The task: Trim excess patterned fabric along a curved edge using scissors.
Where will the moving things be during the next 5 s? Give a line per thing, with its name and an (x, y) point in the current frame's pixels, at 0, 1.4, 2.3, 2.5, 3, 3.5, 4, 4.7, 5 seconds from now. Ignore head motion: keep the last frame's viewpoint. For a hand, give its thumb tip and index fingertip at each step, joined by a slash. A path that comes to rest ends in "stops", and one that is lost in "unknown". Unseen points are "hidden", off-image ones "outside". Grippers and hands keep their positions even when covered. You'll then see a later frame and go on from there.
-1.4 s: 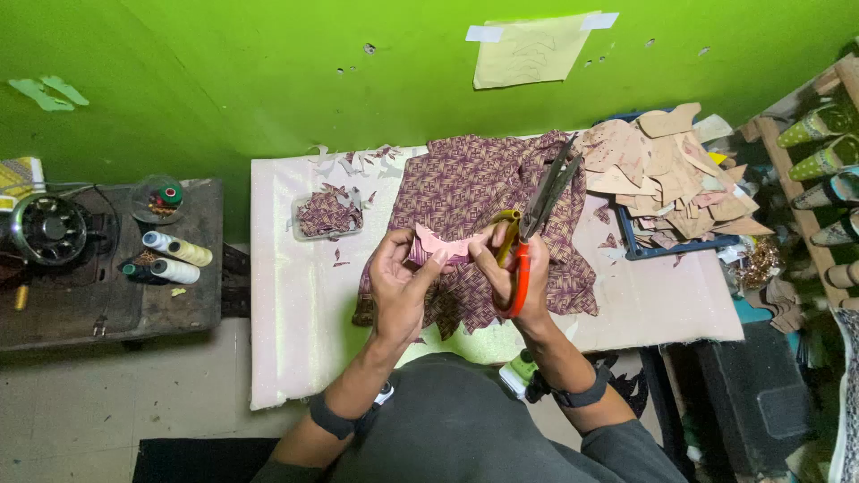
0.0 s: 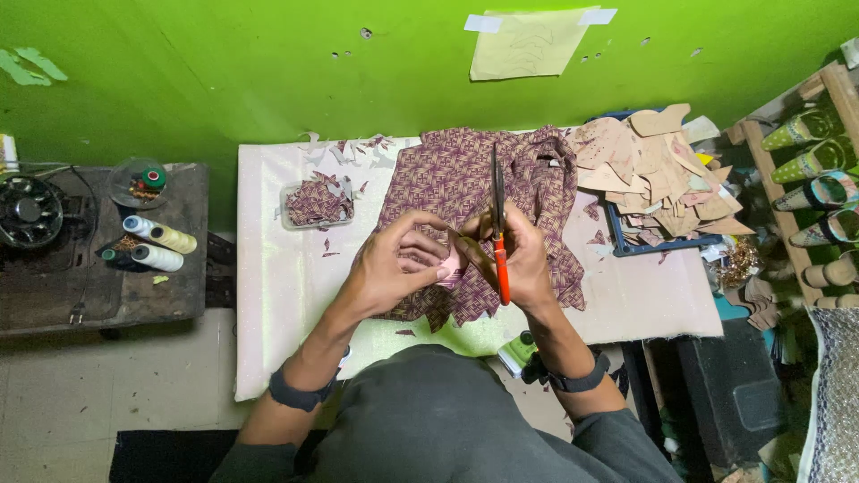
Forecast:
scissors with orange and yellow handles: (498, 233) (509, 220) (477, 273) stops
pink scalloped template: (447, 267) (437, 226) (417, 206) (415, 204) (415, 206) (412, 206) (426, 211) (434, 219) (434, 221)
small purple patterned fabric piece: (450, 276) (460, 230) (433, 193) (434, 192) (436, 194) (436, 196) (440, 199) (426, 207) (425, 205)
left hand: (446, 273)/(444, 225) (447, 252)/(444, 230) (434, 219)/(425, 205) (433, 219)/(425, 204) (435, 222)/(429, 204) (436, 224)/(431, 209) (445, 230)/(440, 215) (449, 240)/(444, 219) (447, 241)/(441, 225)
right hand: (459, 245)/(480, 234) (463, 241)/(486, 234) (465, 289)/(473, 288) (462, 288)/(472, 284) (460, 283)/(474, 284) (469, 288)/(489, 292) (461, 285)/(476, 286) (471, 292)/(481, 290) (469, 296)/(483, 295)

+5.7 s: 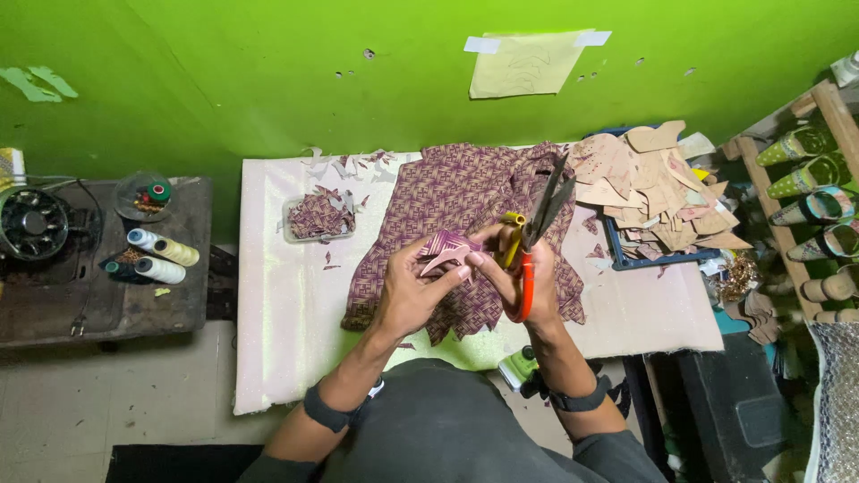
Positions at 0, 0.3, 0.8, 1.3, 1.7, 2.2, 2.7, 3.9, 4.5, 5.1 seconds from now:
scissors with orange and yellow handles: (529, 237) (522, 239) (518, 238) (517, 265) (480, 300) (474, 292) (471, 284) (479, 289) (483, 279) (549, 254)
pink scalloped template: (448, 255) (447, 247) (446, 245) (424, 231) (414, 223) (421, 227) (429, 231) (437, 249) (445, 246) (489, 271)
small purple patterned fabric piece: (450, 241) (448, 235) (447, 255) (433, 225) (425, 213) (427, 217) (419, 220) (433, 234) (438, 234) (499, 260)
left hand: (465, 270)/(464, 248) (460, 267)/(447, 235) (445, 249)/(448, 251) (429, 238)/(420, 234) (418, 228)/(408, 232) (426, 231)/(416, 230) (434, 236)/(425, 235) (445, 251)/(436, 249) (448, 252)/(442, 246) (489, 271)/(491, 260)
right hand: (472, 258)/(502, 260) (468, 252)/(500, 258) (466, 254)/(491, 249) (480, 276)/(504, 275) (478, 317)/(479, 326) (470, 309)/(474, 316) (473, 304)/(469, 311) (465, 314)/(484, 307) (471, 300)/(479, 308) (503, 270)/(523, 268)

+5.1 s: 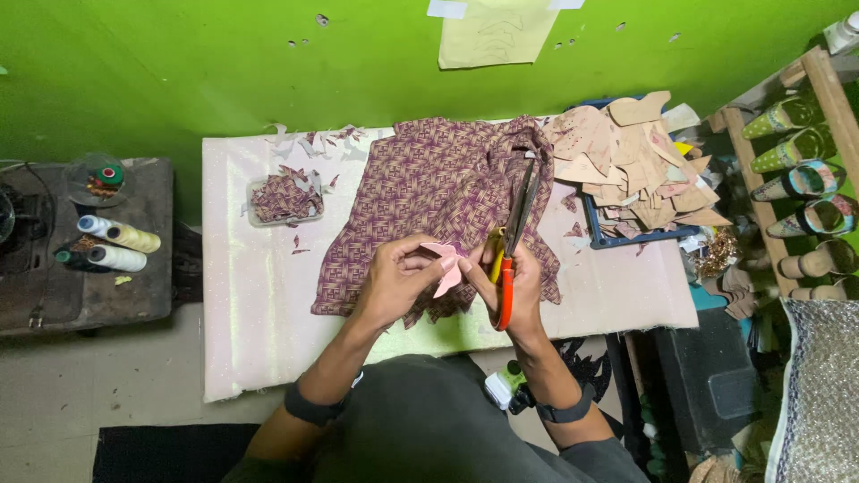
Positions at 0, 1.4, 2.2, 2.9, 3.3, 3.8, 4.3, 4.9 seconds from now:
scissors with orange and yellow handles: (510, 244) (541, 275) (536, 254) (541, 249) (554, 254) (553, 256) (557, 257) (559, 259)
pink scalloped template: (447, 263) (573, 223) (570, 206) (584, 200) (588, 213) (591, 213) (588, 219) (590, 228)
small purple patterned fabric piece: (458, 251) (580, 212) (570, 192) (579, 186) hidden hidden hidden hidden
left hand: (448, 263)/(450, 250) (580, 221)/(568, 222) (576, 204)/(564, 206) (590, 204)/(586, 200) (591, 220)/(582, 218) (592, 218)/(582, 202) (589, 226)/(579, 212) (589, 235)/(580, 225)
right hand: (462, 261)/(483, 260) (603, 276)/(594, 279) (609, 250)/(583, 258) (609, 255)/(588, 267) (636, 271)/(602, 270) (627, 277)/(602, 278) (633, 282)/(605, 275) (641, 286)/(607, 278)

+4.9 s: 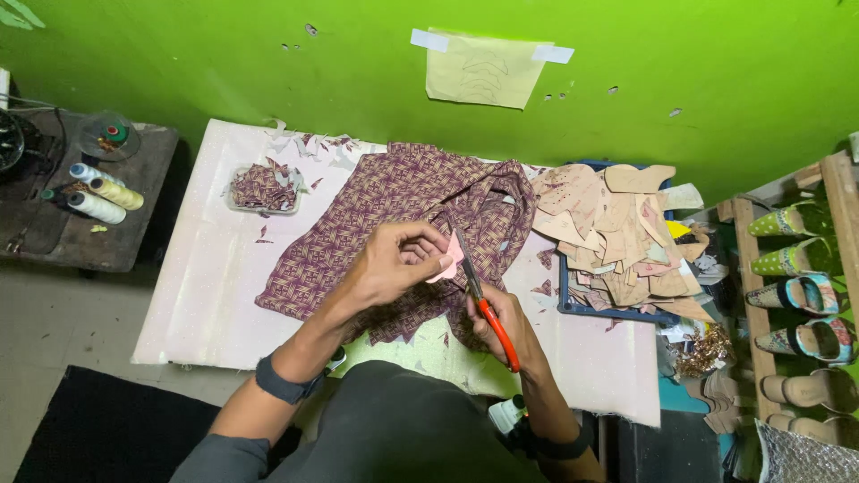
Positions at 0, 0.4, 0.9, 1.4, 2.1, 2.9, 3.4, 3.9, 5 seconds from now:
scissors with orange and yellow handles: (478, 295) (473, 289) (464, 313) (437, 363) (452, 337) stops
pink scalloped template: (451, 256) (455, 255) (398, 274) (384, 313) (303, 391) (130, 465) (128, 357) (178, 236) hidden
small purple patterned fabric piece: hidden hidden (391, 263) (378, 312) (294, 389) outside (88, 374) (155, 240) hidden
left hand: (446, 262)/(445, 252) (454, 262)/(451, 253) (399, 274)/(402, 269) (386, 321)/(384, 313) (305, 405)/(293, 395) outside/(55, 466) (58, 383)/(50, 350) (136, 242)/(135, 237) (196, 169)/(186, 123)
right hand: (477, 324)/(478, 316) (477, 318)/(474, 321) (460, 322)/(475, 305) (462, 363)/(456, 344) (325, 400)/(328, 383) outside/(115, 461) (107, 372)/(113, 351) (164, 239)/(168, 235) (189, 154)/(189, 127)

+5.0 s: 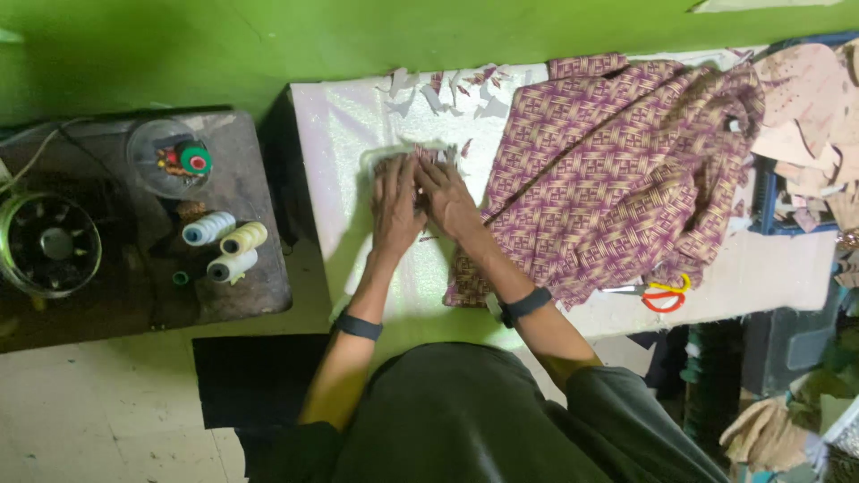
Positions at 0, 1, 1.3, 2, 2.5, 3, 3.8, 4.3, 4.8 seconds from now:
purple patterned shirt: (613, 177) (613, 177) (613, 177) (568, 160) (566, 166) (613, 169) (583, 136) (599, 129) (584, 150)
left hand: (428, 210)/(410, 157) (412, 222)/(407, 199) (412, 246)/(410, 223) (454, 328)/(457, 286) (599, 347)/(592, 334) (815, 389)/(791, 377) (545, 271)/(540, 265) (575, 252)/(565, 247) (579, 293)/(586, 274)
right hand: (420, 197)/(414, 162) (442, 225)/(428, 195) (454, 239)/(446, 222) (546, 315)/(541, 315) (569, 326)/(602, 290) (856, 310)/outside (696, 302)/(695, 290) (760, 343)/(742, 344) (722, 319)/(728, 314)

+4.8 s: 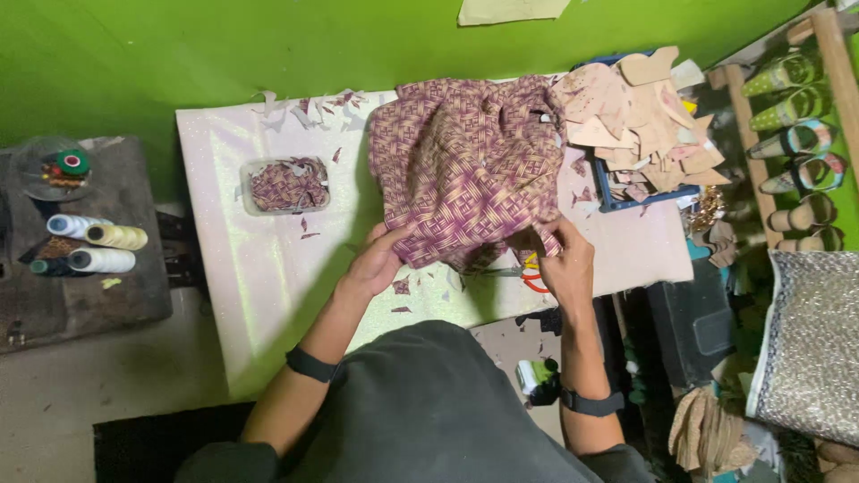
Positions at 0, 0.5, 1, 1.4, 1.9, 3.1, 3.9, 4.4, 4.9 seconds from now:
scissors with orange and yellow handles: (526, 271) (526, 271) (526, 271) (526, 271) (526, 271) (526, 271) (526, 271) (530, 284) (516, 285)
pink scalloped template: hidden (474, 241) (428, 251) (424, 239) (431, 245) (435, 245) (423, 253) (447, 271) (450, 278)
purple patterned shirt: (466, 168) (478, 157) (488, 161) (480, 162) (486, 168) (486, 166) (491, 181) (511, 195) (528, 195)
left hand: (411, 224)/(421, 214) (410, 233)/(428, 228) (398, 222)/(421, 217) (412, 238)/(412, 213) (428, 247)/(423, 215) (428, 242)/(430, 221) (419, 255)/(421, 228) (441, 272)/(438, 247) (447, 280)/(443, 253)
right hand: (535, 231)/(543, 230) (472, 227)/(456, 215) (444, 245)/(442, 241) (450, 237)/(456, 250) (452, 238)/(453, 240) (451, 232)/(452, 233) (476, 297)/(470, 287) (548, 292)/(548, 286) (540, 290)/(540, 275)

